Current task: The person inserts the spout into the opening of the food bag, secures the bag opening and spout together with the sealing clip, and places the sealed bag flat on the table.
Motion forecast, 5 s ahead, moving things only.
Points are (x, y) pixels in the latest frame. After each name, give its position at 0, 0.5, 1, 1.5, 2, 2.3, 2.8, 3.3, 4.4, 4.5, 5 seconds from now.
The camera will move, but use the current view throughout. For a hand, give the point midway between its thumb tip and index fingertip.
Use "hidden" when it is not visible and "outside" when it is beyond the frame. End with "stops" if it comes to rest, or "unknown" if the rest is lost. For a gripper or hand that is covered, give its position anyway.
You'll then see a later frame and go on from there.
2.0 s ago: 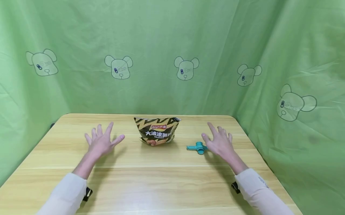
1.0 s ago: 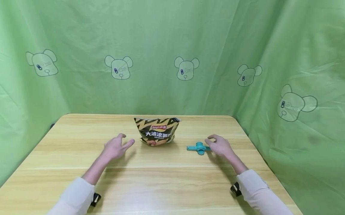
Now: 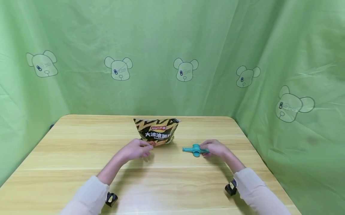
teal capped spout: (196, 150) (188, 149) (176, 152) (171, 153) (170, 155) (169, 155) (167, 157) (167, 157) (172, 151) (172, 151) (175, 152)
teal sealing clip: (195, 150) (187, 150) (175, 152) (171, 153) (170, 154) (169, 154) (168, 155) (168, 155) (162, 158) stops
left hand: (161, 147) (167, 149) (171, 149) (168, 150) (167, 148) (166, 148) (165, 148) (165, 149) (161, 151) (160, 151) (159, 155)
right hand: (208, 147) (202, 148) (191, 150) (184, 150) (177, 150) (175, 150) (175, 151) (175, 151) (180, 145) (180, 145) (183, 146)

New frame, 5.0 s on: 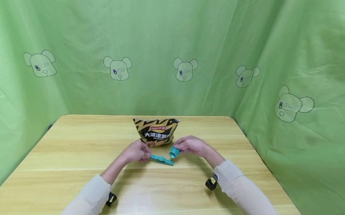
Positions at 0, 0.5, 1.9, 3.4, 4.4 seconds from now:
teal capped spout: (175, 152) (176, 152) (177, 151) (177, 144) (177, 116)
left hand: (159, 155) (159, 157) (167, 122) (172, 119) (172, 120)
right hand: (183, 146) (184, 147) (185, 145) (186, 139) (187, 113)

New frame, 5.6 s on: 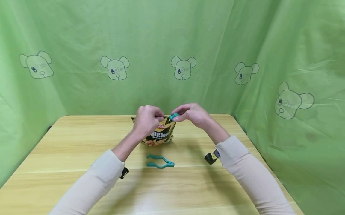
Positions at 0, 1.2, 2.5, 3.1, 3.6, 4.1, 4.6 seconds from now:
right hand: (181, 117) (184, 115) (173, 156) (173, 164) (174, 165) (175, 164) (178, 156)

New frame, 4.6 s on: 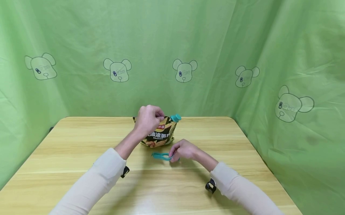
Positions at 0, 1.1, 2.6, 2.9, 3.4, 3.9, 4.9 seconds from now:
teal sealing clip: (164, 157) (185, 131) (180, 124) (177, 122) (174, 121) (174, 121) (172, 119)
right hand: (179, 158) (199, 136) (194, 129) (191, 128) (189, 124) stops

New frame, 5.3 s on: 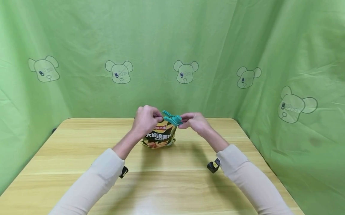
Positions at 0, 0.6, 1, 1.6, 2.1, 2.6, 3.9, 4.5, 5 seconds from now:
left hand: (171, 119) (171, 119) (171, 119) (171, 119) (177, 119) stops
right hand: (187, 123) (187, 123) (186, 124) (186, 125) (186, 125) (186, 125) (180, 124) stops

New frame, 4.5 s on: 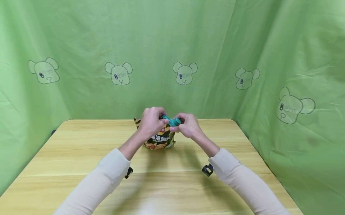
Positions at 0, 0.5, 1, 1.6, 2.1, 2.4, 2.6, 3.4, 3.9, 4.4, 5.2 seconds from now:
left hand: (176, 119) (176, 119) (176, 119) (176, 118) (169, 116) (157, 114) (152, 115) (148, 130) (149, 133) (149, 132) (155, 138)
right hand: (179, 125) (179, 125) (179, 125) (179, 124) (180, 126) (182, 127) (183, 128) (183, 132) (183, 134) (182, 133) (187, 139)

